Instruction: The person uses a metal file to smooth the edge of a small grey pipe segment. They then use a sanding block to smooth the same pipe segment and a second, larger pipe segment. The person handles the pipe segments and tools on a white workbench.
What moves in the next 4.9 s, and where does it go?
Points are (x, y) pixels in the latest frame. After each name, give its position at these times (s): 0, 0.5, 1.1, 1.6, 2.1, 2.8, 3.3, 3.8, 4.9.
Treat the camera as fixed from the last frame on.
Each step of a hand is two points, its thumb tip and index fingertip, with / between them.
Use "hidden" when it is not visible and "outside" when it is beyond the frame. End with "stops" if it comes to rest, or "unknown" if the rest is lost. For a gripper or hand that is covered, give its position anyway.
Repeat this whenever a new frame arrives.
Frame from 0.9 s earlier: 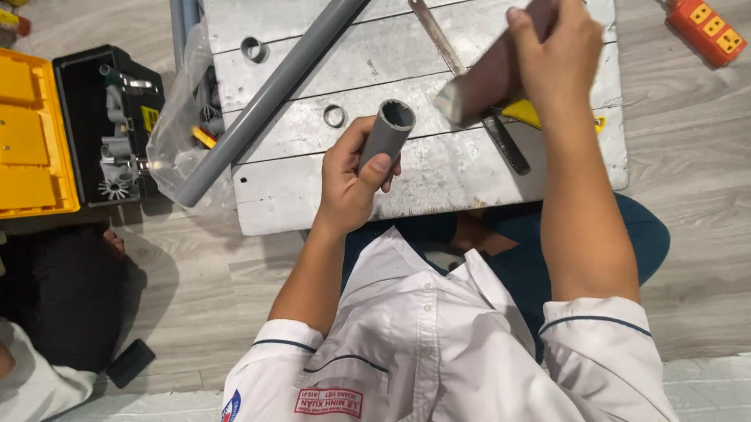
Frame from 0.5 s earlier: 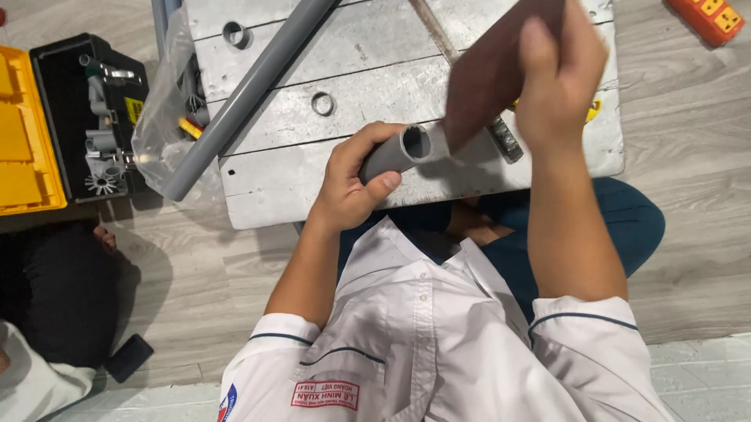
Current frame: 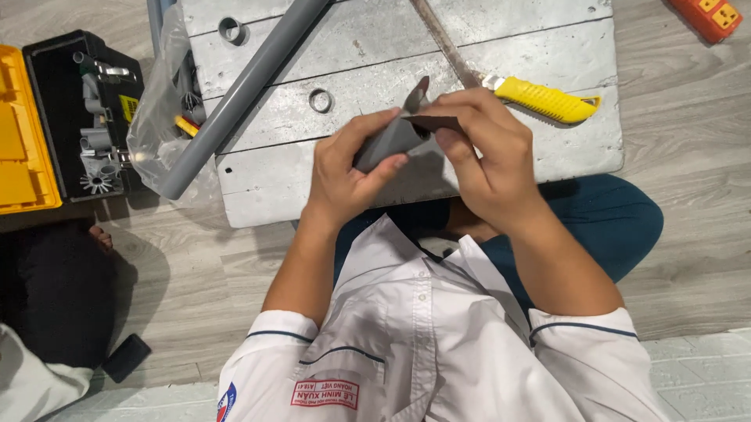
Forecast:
short grey pipe segment: (386, 144) (375, 140) (382, 144) (388, 159) (387, 134) (339, 147) (357, 157) (384, 133) (417, 175)
folded brown sandpaper sheet: (432, 118) (419, 121) (442, 135) (443, 164) (446, 145) (458, 115) (455, 87) (434, 71) (434, 71)
left hand: (408, 160)/(395, 115) (390, 150)/(388, 119) (400, 160)/(397, 124) (404, 180)/(408, 148) (393, 148)/(397, 124) (338, 136)/(355, 150) (352, 142)/(374, 151) (397, 152)/(388, 115) (422, 184)/(417, 163)
right hand: (439, 134)/(423, 125) (416, 158)/(404, 125) (434, 156)/(432, 164) (443, 169)/(429, 184) (436, 154)/(425, 154) (461, 148)/(445, 116) (455, 119)/(448, 90) (419, 126)/(415, 90) (453, 133)/(454, 122)

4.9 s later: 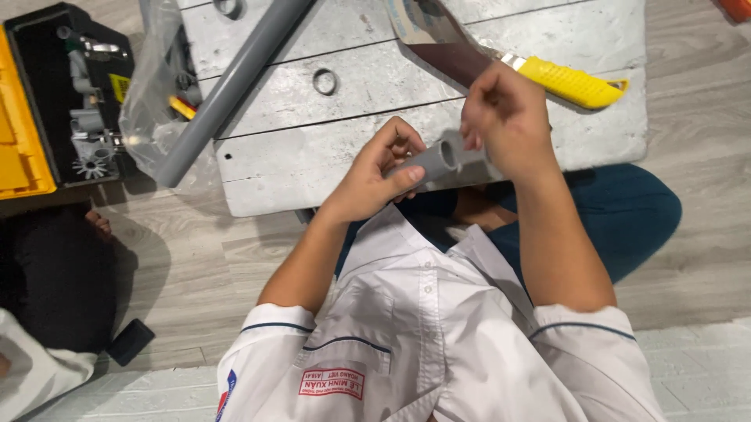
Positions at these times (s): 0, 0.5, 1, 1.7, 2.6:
short grey pipe segment: (422, 165) (417, 136) (406, 149) (367, 128) (364, 127)
left hand: (427, 176)/(422, 152) (394, 154)/(383, 110) (410, 165)/(393, 129) (373, 149)/(359, 109) (367, 146)/(363, 109)
right hand: (462, 120)/(464, 107) (446, 136)/(453, 118) (452, 124)/(433, 133) (501, 109)/(516, 86) (499, 122)/(514, 98)

